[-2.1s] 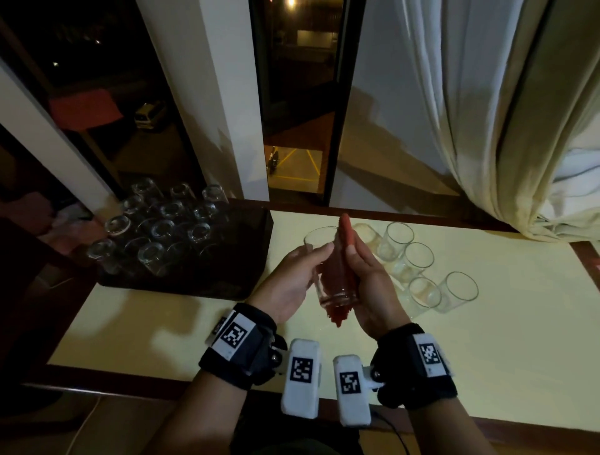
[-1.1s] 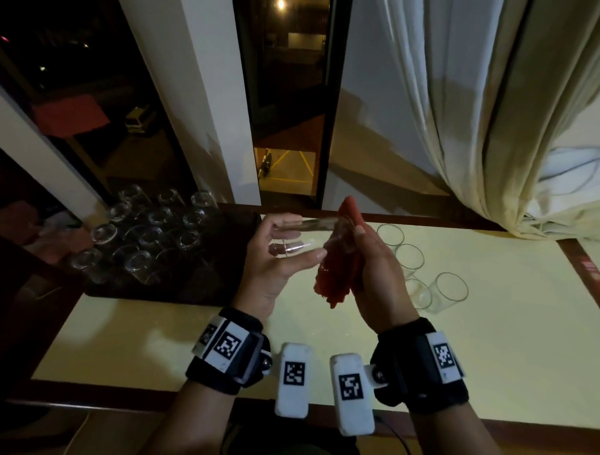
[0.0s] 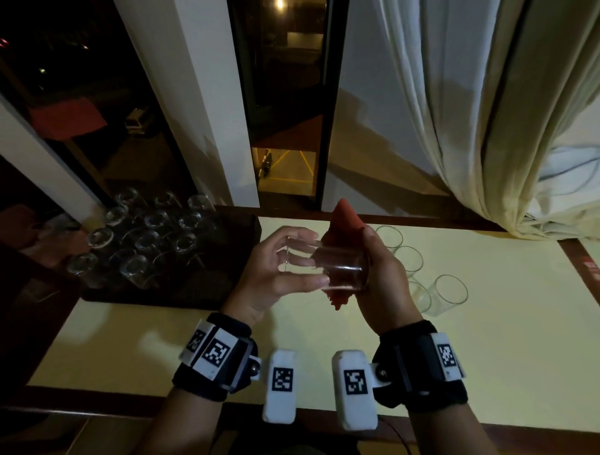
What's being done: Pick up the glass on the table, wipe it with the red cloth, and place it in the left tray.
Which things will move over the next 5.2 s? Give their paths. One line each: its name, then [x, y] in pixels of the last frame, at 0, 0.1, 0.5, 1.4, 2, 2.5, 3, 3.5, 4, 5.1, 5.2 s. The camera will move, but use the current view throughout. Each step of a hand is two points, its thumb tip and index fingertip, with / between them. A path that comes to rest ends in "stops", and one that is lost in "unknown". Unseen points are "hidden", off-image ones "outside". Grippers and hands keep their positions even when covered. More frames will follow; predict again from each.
clear drinking glass: [325, 265] [318, 254] [326, 266] [321, 261] [309, 269] [289, 262] [286, 247] [292, 255] [296, 252] [292, 267] [291, 268]
red cloth: [343, 249] [340, 258] [342, 252] [349, 260] [337, 279] [350, 277] [322, 257] [321, 264] [305, 257] [305, 274] [301, 274]
left hand: [323, 280]/[316, 237] [319, 273]/[310, 233] [324, 280]/[316, 239] [342, 271]/[326, 253] [319, 277]/[301, 231] [297, 270]/[278, 242] [296, 252]/[278, 232] [288, 259]/[282, 235] [300, 259]/[284, 233] [297, 280]/[294, 255] [302, 290]/[291, 255]
right hand: [367, 226]/[337, 217] [364, 228]/[337, 211] [362, 229]/[332, 215] [343, 237]/[337, 219] [325, 281]/[323, 241] [362, 248]/[351, 238] [321, 267]/[304, 248] [328, 258]/[335, 245] [304, 275]/[304, 253] [308, 293]/[312, 267] [305, 293]/[306, 270]

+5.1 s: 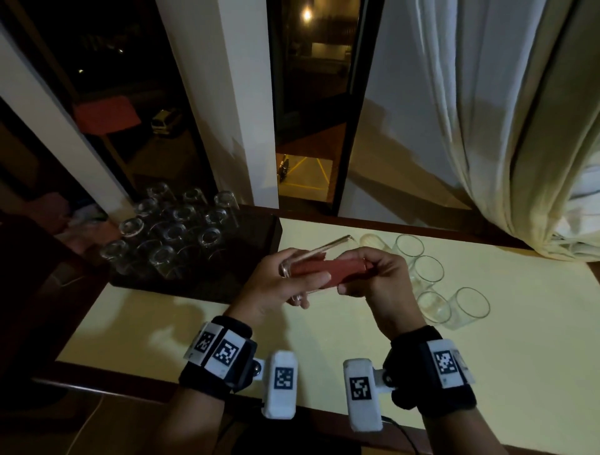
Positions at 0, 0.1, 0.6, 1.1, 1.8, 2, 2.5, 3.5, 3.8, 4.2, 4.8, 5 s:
clear drinking glass: [320, 265] [319, 265] [317, 268] [317, 264] [319, 261] [318, 262] [326, 269] [350, 271] [349, 267] [331, 260] [288, 259] [267, 254]
red cloth: [331, 272] [327, 272] [323, 272] [328, 267] [329, 266] [331, 269] [339, 275] [364, 277] [359, 273] [342, 262] [297, 263] [283, 256]
left hand: [325, 276]/[321, 254] [329, 286]/[319, 253] [325, 297]/[315, 246] [325, 287]/[315, 246] [323, 283]/[313, 244] [325, 282]/[318, 253] [332, 290]/[326, 263] [356, 284]/[347, 262] [354, 289]/[342, 256] [331, 281]/[323, 245] [285, 266]/[285, 243] [271, 265]/[263, 240]
right hand: [333, 291]/[338, 266] [330, 291]/[332, 269] [324, 287]/[329, 260] [337, 292]/[337, 262] [332, 283]/[333, 262] [335, 289]/[337, 265] [343, 296]/[345, 269] [361, 301]/[369, 276] [360, 299]/[365, 274] [340, 283]/[347, 263] [298, 287]/[304, 266] [283, 277]/[292, 259]

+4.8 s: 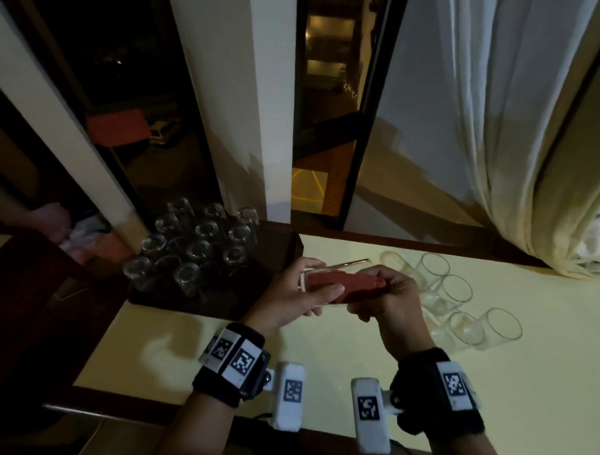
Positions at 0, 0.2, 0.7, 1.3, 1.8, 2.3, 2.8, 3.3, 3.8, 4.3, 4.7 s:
clear drinking glass: [337, 281] [312, 275] [229, 288] stops
red cloth: [347, 286] [329, 278] [317, 273] [329, 277] [379, 288] [541, 355] outside [599, 377] [478, 333] [417, 347] [407, 326]
clear drinking glass: [457, 332] [457, 332] [457, 332] [457, 332] [457, 332] [457, 332] [456, 330] [454, 351] [439, 357] [379, 341] [366, 324]
left hand: [341, 290]/[330, 264] [319, 288]/[306, 261] [237, 303]/[231, 276] [237, 300]/[216, 267] [253, 305]/[237, 277] [381, 342]/[377, 328] [475, 353]/[444, 306] [472, 362]/[445, 332] [434, 331]/[428, 330] [386, 310]/[386, 306] [367, 292]/[371, 291]
right hand: [349, 312]/[353, 289] [332, 301]/[339, 282] [324, 287]/[328, 273] [336, 286]/[341, 277] [384, 303]/[393, 291] [548, 376]/[562, 369] outside outside [490, 356]/[484, 330] [407, 355]/[400, 339] [408, 335]/[401, 301]

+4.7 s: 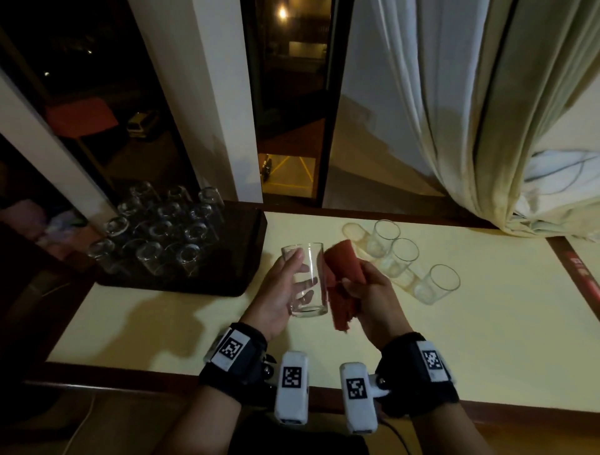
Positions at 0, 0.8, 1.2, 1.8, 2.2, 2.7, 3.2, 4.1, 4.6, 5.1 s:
red cloth: [343, 280] [339, 285] [344, 285] [361, 282] [361, 279] [361, 272] [358, 267] [351, 276] [346, 275] [355, 274]
clear drinking glass: [306, 280] [328, 282] [333, 280] [359, 274] [358, 267] [352, 263] [345, 267] stops
left hand: [302, 250]/[309, 249] [335, 249]/[337, 253] [341, 254]/[315, 244] [370, 247]/[348, 239] [369, 238]/[346, 231] [358, 246]/[332, 230] [351, 243]/[317, 228] [357, 240]/[333, 232] [344, 235]/[342, 237] [338, 239]/[345, 241]
right hand: [344, 286]/[339, 258] [351, 265]/[342, 241] [355, 272]/[350, 243] [377, 268]/[367, 240] [380, 261]/[368, 232] [378, 257]/[370, 229] [372, 257]/[367, 226] [367, 258]/[357, 229] [366, 256]/[354, 227] [368, 256]/[363, 225]

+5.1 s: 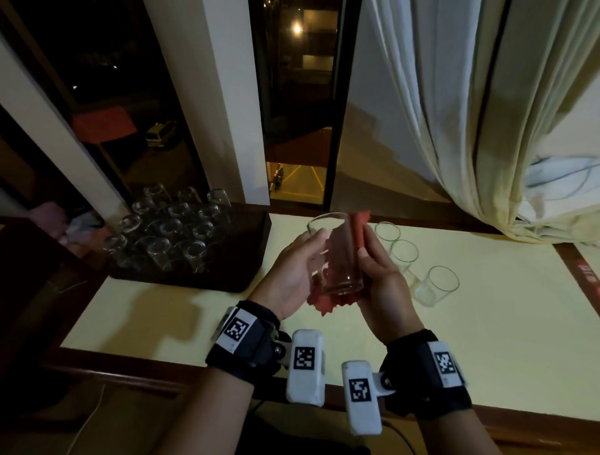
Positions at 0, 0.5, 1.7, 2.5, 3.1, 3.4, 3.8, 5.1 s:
red cloth: [346, 265] [341, 270] [341, 270] [350, 263] [363, 268] [370, 242] [373, 226] [408, 229]
clear drinking glass: [336, 255] [331, 257] [334, 255] [330, 258] [347, 266] [347, 248] [350, 249] [370, 244]
left hand: [329, 230]/[338, 235] [340, 233]/[325, 230] [344, 233]/[315, 221] [347, 242]/[325, 231] [355, 271]/[345, 237] [358, 254]/[335, 225] [360, 253]/[338, 224] [380, 251]/[357, 226]
right hand: [359, 248]/[355, 220] [355, 250]/[347, 224] [355, 242]/[341, 224] [324, 281]/[348, 224] [360, 292]/[349, 242] [383, 234]/[372, 225] [388, 229]/[375, 215] [393, 229]/[402, 220]

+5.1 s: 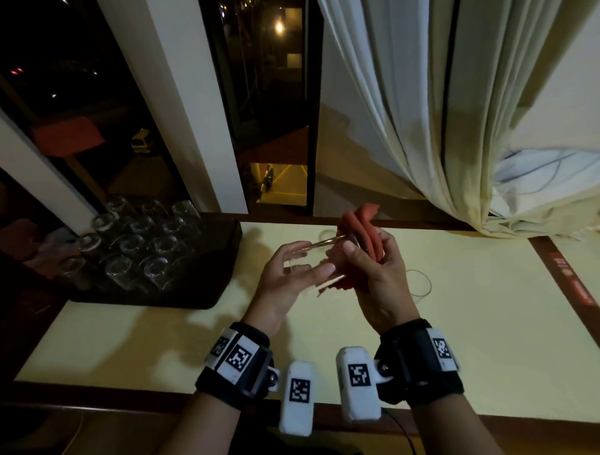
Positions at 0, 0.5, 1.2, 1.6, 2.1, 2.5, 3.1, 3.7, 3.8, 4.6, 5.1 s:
red cloth: [359, 242] [345, 271] [335, 287] [346, 302] [347, 298] [356, 272] [340, 261] [330, 266] [330, 268] [332, 266] [335, 266]
clear drinking glass: [322, 260] [324, 284] [317, 252] [319, 284] [313, 278] [298, 260] [301, 260] [317, 262] [316, 261] [325, 263] [325, 260]
left hand: [327, 269]/[311, 239] [344, 290]/[330, 265] [328, 244]/[324, 233] [317, 303]/[315, 254] [319, 286]/[300, 247] [298, 265]/[276, 238] [306, 270]/[284, 241] [318, 260]/[309, 243] [319, 265]/[311, 251] [334, 294]/[317, 244] [327, 282]/[316, 251]
right hand: [340, 245]/[356, 231] [345, 243]/[340, 246] [328, 278]/[329, 245] [342, 292]/[323, 262] [336, 265]/[321, 258] [364, 250]/[353, 243] [348, 263]/[351, 249] [326, 280]/[328, 267] [328, 286]/[325, 266] [336, 284]/[338, 264] [338, 286]/[340, 265]

